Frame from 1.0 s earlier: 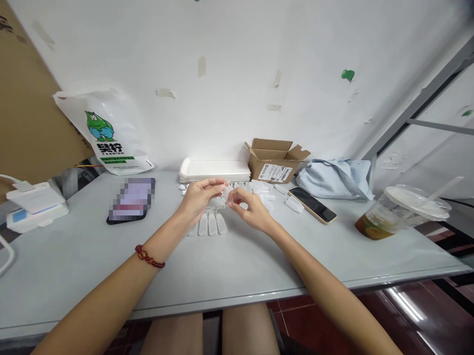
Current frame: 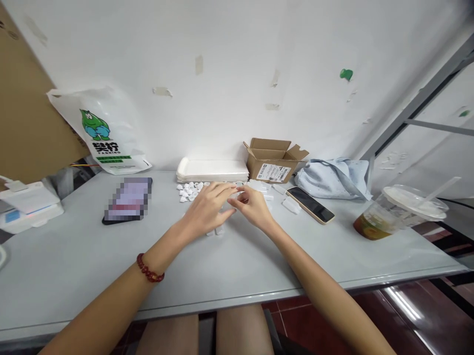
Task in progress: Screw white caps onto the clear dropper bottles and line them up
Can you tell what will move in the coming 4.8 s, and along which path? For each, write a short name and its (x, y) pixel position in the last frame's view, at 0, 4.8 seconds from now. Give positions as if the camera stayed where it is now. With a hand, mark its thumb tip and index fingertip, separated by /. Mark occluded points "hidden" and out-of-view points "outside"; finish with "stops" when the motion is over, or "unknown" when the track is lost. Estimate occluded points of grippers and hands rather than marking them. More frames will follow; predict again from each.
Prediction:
left hand: (232, 205)/(240, 191) (241, 202)/(241, 206)
right hand: (229, 199)/(232, 193) (252, 190)/(251, 182)

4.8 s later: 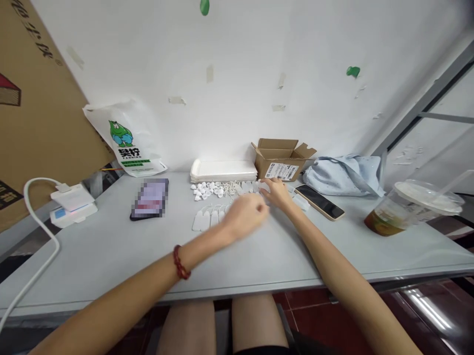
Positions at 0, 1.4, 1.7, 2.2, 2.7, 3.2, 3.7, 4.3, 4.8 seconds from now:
clear dropper bottle: hidden (264, 182) (262, 183) (250, 193) (249, 193) (240, 192) stops
small white dropper tip: hidden hidden hidden hidden (229, 184) (232, 188) (235, 187) (239, 186) (241, 186)
left hand: (252, 200)/(252, 204) (217, 191)/(225, 177) (221, 191)/(227, 179) (223, 191)/(225, 177) (230, 183)/(230, 183) (234, 191)/(235, 189) (235, 192)/(237, 188) (233, 197)/(242, 189) (238, 198)/(245, 187)
right hand: (262, 189)/(260, 182) (268, 182)/(261, 179) (264, 183)/(259, 181) (249, 194)/(244, 193) (246, 193)/(249, 192) (245, 192)/(250, 192) (238, 198)/(243, 188) (239, 201)/(237, 185) (240, 197)/(243, 190)

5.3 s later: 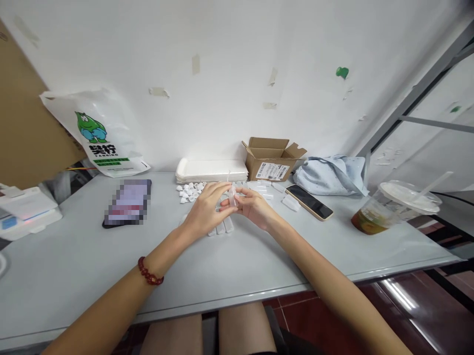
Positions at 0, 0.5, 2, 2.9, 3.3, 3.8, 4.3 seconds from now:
clear dropper bottle: (233, 196) (232, 200) (233, 219) stops
left hand: (233, 204)/(236, 187) (233, 209)/(237, 196) (233, 232)/(234, 210) (231, 233)/(233, 211) (219, 197)/(218, 194) (207, 191)/(215, 193) unknown
right hand: (233, 194)/(230, 193) (230, 198)/(231, 196) (237, 217)/(234, 217) (235, 217)/(234, 215) (240, 207)/(241, 210) (286, 194)/(282, 191) (295, 206)/(290, 201)

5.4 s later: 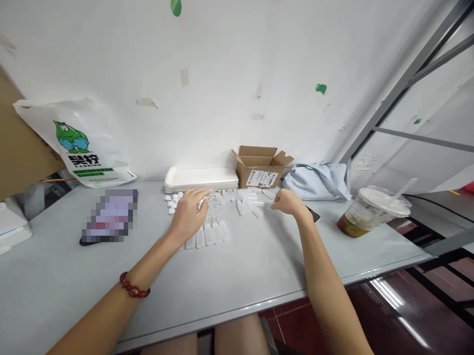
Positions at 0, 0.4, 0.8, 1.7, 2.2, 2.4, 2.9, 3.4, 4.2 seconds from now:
clear dropper bottle: (270, 201) (229, 198) (223, 203) (223, 206) (228, 205) (226, 205) (226, 205) (225, 206) (232, 224)
small white dropper tip: (207, 198) (218, 201) (216, 199) (221, 197) (220, 196) (221, 198) (221, 197) (221, 197) hidden
left hand: (208, 200)/(216, 194) (217, 203)/(220, 204) (213, 203)/(214, 203) (220, 198)/(221, 201) (221, 199)/(223, 199) (223, 200)/(226, 203) (224, 200)/(224, 198) (221, 205)/(224, 200) (235, 233)/(231, 217)
right hand: (274, 206)/(275, 203) (238, 199)/(241, 195) (228, 207)/(233, 205) (224, 212)/(219, 199) (225, 210)/(221, 198) (225, 211)/(222, 195) (223, 212)/(222, 199) (223, 210)/(226, 203) (236, 221)/(238, 228)

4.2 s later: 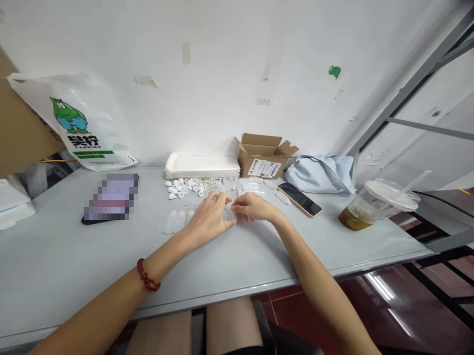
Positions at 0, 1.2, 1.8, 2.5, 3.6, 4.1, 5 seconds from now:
clear dropper bottle: hidden (241, 196) (232, 193) (224, 193) (231, 188) (234, 191) (236, 213)
left hand: (233, 221)/(230, 206) (206, 195)/(218, 195) (204, 190)/(218, 180) (210, 194)/(224, 187) (222, 200)/(230, 179) (232, 199)/(235, 185) (239, 220)/(236, 211)
right hand: (235, 210)/(237, 217) (243, 196)/(241, 196) (238, 197)/(237, 196) (227, 196)/(226, 195) (231, 190)/(230, 180) (234, 192)/(231, 187) (235, 211)/(240, 217)

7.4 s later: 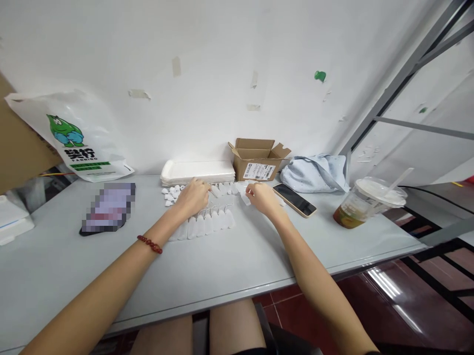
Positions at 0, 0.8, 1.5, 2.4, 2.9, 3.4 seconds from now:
clear dropper bottle: (246, 196) (242, 197) (221, 197) (224, 195) (224, 197) (230, 202)
small white dropper tip: hidden (201, 186) (217, 194) (221, 187) (223, 186) hidden
left hand: (205, 192)/(212, 193) (202, 187)/(204, 186) (215, 198)/(220, 195) (215, 200)/(224, 191) (228, 204)/(228, 189) (230, 210)/(235, 196)
right hand: (250, 193)/(247, 194) (243, 199)/(244, 194) (220, 203)/(222, 201) (223, 196)/(221, 188) (226, 194)/(220, 191) (231, 201)/(223, 202)

